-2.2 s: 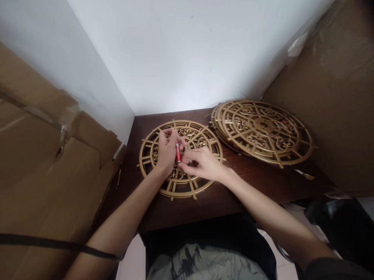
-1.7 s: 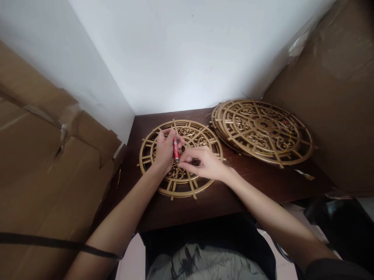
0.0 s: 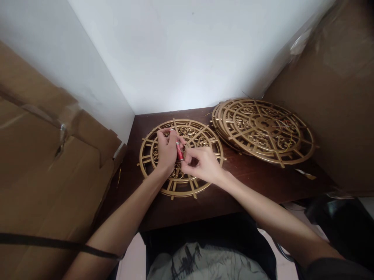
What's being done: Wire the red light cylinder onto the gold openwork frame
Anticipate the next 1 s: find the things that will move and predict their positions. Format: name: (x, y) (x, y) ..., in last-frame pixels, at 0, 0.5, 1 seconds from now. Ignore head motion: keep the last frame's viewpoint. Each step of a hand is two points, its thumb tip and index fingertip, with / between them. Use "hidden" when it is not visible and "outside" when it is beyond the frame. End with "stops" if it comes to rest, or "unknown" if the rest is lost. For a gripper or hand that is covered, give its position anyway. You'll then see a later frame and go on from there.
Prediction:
red laser light cylinder: (180, 152) (183, 160) (183, 160)
left hand: (176, 130)/(173, 131) (194, 136)/(190, 136) (196, 139)/(193, 137)
right hand: (185, 163)/(191, 167) (198, 134)/(198, 138) (195, 136)/(194, 138)

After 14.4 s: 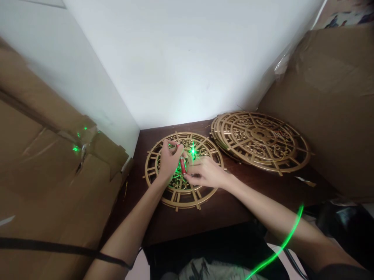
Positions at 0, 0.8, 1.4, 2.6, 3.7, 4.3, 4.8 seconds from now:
red laser light cylinder: (183, 166) (183, 166) (183, 166) (181, 169) (185, 172) (181, 168) (175, 168)
left hand: (184, 145)/(177, 146) (185, 147)/(176, 147) (185, 147)/(177, 147) (187, 147)/(182, 146) (198, 157)/(198, 150) (191, 150)/(193, 152) (186, 149)/(187, 149)
right hand: (186, 175)/(196, 180) (187, 176)/(196, 180) (187, 175)/(196, 181) (194, 161)/(189, 161) (196, 150)/(194, 148) (200, 148)/(197, 148) (191, 166)/(182, 168)

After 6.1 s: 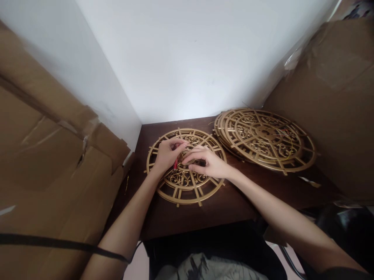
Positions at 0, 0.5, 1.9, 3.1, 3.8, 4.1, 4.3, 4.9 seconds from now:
red laser light cylinder: (176, 162) (176, 162) (173, 157) (183, 158) (185, 154) (186, 155) (188, 157) (185, 156)
left hand: (187, 145)/(188, 144) (187, 144)/(188, 144) (180, 135)/(181, 136) (189, 141)/(199, 143) (187, 140)/(193, 137) (192, 142)/(196, 140) (195, 145)/(199, 143) (192, 143)/(196, 138)
right hand: (189, 167)/(182, 166) (191, 164)/(187, 167) (204, 144)/(200, 142) (203, 141)/(203, 137) (198, 148)/(196, 149) (199, 146)/(197, 146) stops

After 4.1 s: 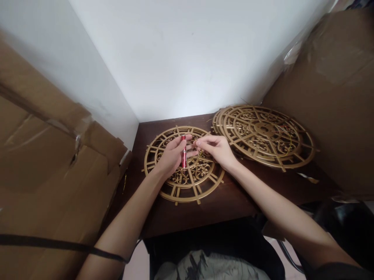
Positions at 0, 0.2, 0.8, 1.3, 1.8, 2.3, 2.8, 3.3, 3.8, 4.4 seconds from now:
left hand: (189, 140)/(194, 138) (192, 143)/(196, 141) (189, 141)/(193, 136) (194, 146)/(192, 137) stops
right hand: (196, 144)/(195, 144) (196, 143)/(196, 142) (195, 144)/(195, 142) (193, 150)/(193, 149) (193, 150)/(193, 149) (192, 150)/(193, 148) (192, 149)/(193, 148) (193, 148)/(194, 148) stops

